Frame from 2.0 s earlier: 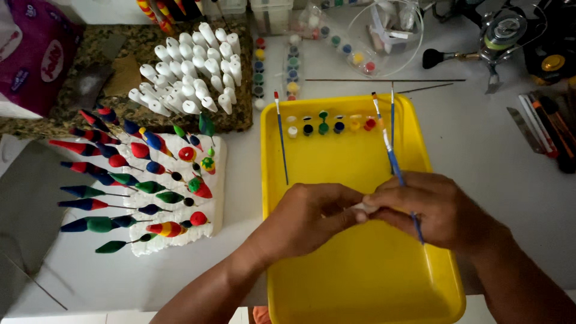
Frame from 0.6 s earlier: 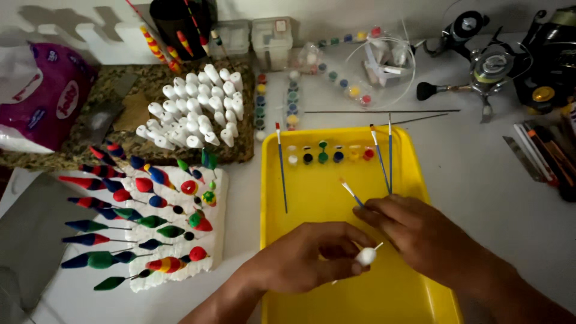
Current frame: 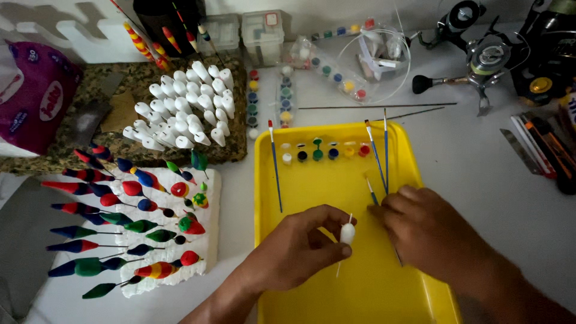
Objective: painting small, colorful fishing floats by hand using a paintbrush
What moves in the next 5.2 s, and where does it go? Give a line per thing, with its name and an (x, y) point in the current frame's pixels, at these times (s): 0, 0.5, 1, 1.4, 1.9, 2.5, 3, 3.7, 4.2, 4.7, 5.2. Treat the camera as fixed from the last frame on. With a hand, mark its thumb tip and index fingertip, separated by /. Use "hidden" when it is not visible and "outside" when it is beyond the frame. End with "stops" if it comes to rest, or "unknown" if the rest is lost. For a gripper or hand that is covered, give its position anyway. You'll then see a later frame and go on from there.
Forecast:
white unpainted fishing float: (347, 236) (310, 186) (291, 175) (289, 176) (291, 176) (294, 178) (298, 179) (284, 174) (274, 169) stops
left hand: (347, 249)/(352, 228) (318, 197)/(308, 186) (290, 181)/(288, 162) (289, 182)/(287, 162) (289, 184)/(287, 166) (291, 184)/(290, 164) (296, 185)/(295, 167) (281, 180)/(282, 162) (271, 176)/(269, 157) (267, 174)/(268, 156) (271, 179)/(268, 151)
right hand: (387, 228)/(370, 210) (392, 139)/(394, 133) (395, 145)/(400, 145) (384, 154)/(388, 152) (366, 153)/(386, 160) (375, 149)/(385, 155) (374, 146)/(386, 155) (373, 146)/(389, 155) (391, 143)/(398, 147) (422, 141)/(412, 132) (407, 160)/(404, 158)

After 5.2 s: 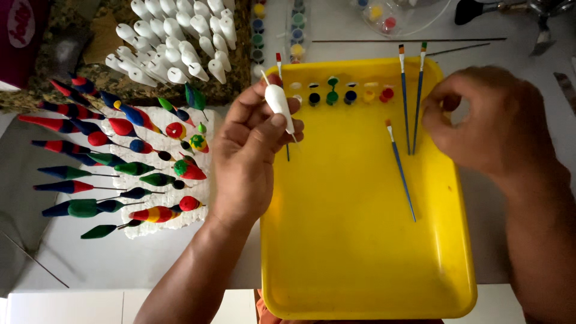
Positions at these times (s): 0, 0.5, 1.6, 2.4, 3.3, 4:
white unpainted fishing float: (278, 105) (292, 107) (293, 111) (277, 101) (275, 100) (304, 108)
blue paintbrush with yellow-orange bristles: (401, 171) (401, 171) (402, 172) (393, 175) (393, 175) (393, 146)
left hand: (279, 120)/(275, 86) (294, 124)/(291, 96) (293, 125)/(293, 103) (275, 116)/(279, 94) (274, 116)/(276, 93) (303, 130)/(302, 101)
right hand: (439, 105)/(436, 102) (395, 168)/(418, 174) (390, 166)/(412, 173) (425, 101)/(437, 108) (398, 127)/(409, 128) (396, 154)/(394, 149)

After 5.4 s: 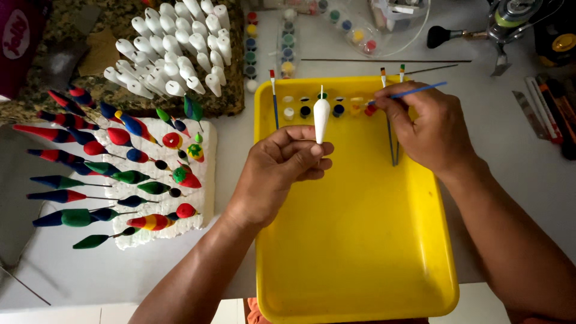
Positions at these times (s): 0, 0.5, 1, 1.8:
white unpainted fishing float: (321, 118) (326, 122) (330, 126) (339, 130)
blue paintbrush with yellow-orange bristles: (402, 94) (393, 95) (412, 84) (452, 185)
left hand: (317, 148)/(318, 135) (319, 151)/(322, 144) (321, 153)/(327, 149) (327, 156)/(333, 155)
right hand: (380, 101)/(379, 96) (370, 104)/(374, 99) (388, 86)/(391, 89) (408, 164)/(405, 150)

